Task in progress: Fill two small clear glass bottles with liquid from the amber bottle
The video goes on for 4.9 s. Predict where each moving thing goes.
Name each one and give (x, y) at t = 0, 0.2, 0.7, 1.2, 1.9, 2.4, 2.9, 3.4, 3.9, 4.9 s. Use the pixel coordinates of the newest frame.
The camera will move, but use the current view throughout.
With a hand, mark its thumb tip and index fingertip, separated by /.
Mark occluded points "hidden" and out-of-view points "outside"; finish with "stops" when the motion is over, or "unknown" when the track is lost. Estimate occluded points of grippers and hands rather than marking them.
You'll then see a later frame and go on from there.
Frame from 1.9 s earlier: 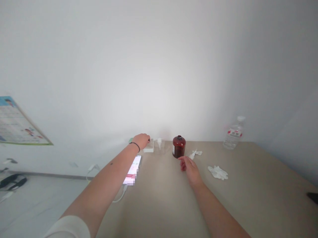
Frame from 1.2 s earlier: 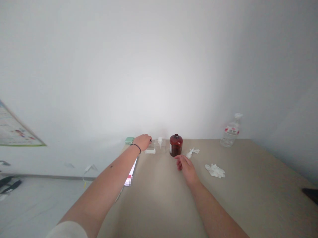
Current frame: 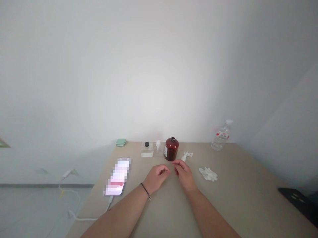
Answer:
amber bottle with white label: (171, 149) (171, 149) (172, 149) (173, 173) (177, 179) (177, 181) (176, 187) (172, 200) (172, 191) (172, 177)
crumpled white tissue: (209, 174) (209, 174) (209, 174) (209, 174) (201, 169) (188, 170) (185, 169) (184, 179) (194, 171) (208, 165)
left hand: (168, 171)/(169, 175) (168, 170)/(167, 177) (167, 170)/(167, 169) (175, 186)/(171, 166) (175, 192)/(172, 172) (176, 195)/(174, 173) (173, 194)/(177, 180) (164, 185)/(177, 193) unknown
right hand: (175, 165)/(172, 164) (174, 161)/(175, 156) (168, 148)/(181, 135) (181, 172)/(185, 152) (200, 168)/(197, 165) (186, 170)/(189, 171) (184, 170)/(185, 172) (184, 184)/(186, 188) (198, 169)/(196, 173) (203, 177)/(206, 167)

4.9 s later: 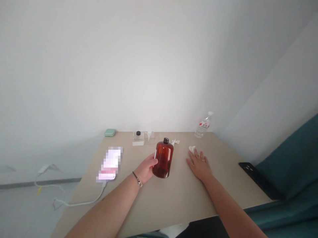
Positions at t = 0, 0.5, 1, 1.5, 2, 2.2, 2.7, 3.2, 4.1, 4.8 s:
amber bottle with white label: (163, 159) (171, 161) (188, 142) stops
small clear square glass dispenser bottle: (150, 138) (150, 138) (150, 138) (150, 138) (150, 138) (151, 136) (159, 136) (160, 153) (161, 156) (160, 156)
white pump top with tube: (149, 134) (149, 134) (149, 134) (149, 134) (149, 134) (150, 132) (161, 131) (162, 149) stops
left hand: (160, 160)/(164, 156) (172, 173)/(168, 155) (162, 159)/(161, 151) (160, 155)/(160, 153) (152, 147)/(147, 159) (152, 147)/(148, 158) (152, 148)/(146, 158) (161, 161)/(154, 144) (163, 164)/(162, 149) (161, 163)/(161, 146)
right hand: (188, 159)/(190, 151) (167, 166)/(173, 152) (183, 142)/(191, 136) (184, 144)/(198, 136) (153, 141)/(158, 128) (149, 140)/(156, 123) (159, 140)/(168, 123) (162, 157)/(165, 147) (161, 153)/(160, 152) (163, 151)/(159, 150)

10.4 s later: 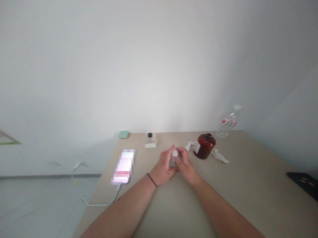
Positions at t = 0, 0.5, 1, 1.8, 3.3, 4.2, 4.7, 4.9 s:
white pump top with tube: (175, 153) (175, 154) (175, 154) (176, 154) (182, 152) (187, 151) (188, 153) (186, 150)
left hand: (177, 169)/(174, 146) (177, 170)/(174, 147) (177, 169)/(174, 147) (177, 170)/(174, 147) (180, 175)/(171, 146) stops
right hand: (176, 156)/(176, 150) (178, 155)/(177, 149) (176, 157)/(175, 150) (174, 157)/(174, 154) (181, 154)/(180, 150) (189, 155)/(186, 147) (187, 154)/(186, 148) (187, 152)/(186, 148)

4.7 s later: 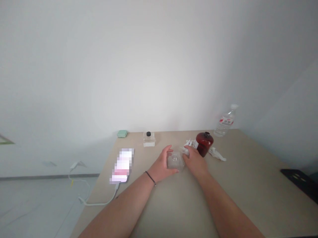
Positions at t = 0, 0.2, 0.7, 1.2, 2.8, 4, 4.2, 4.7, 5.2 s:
amber bottle with white label: (204, 143) (204, 143) (204, 143) (204, 143) hidden (189, 157) stops

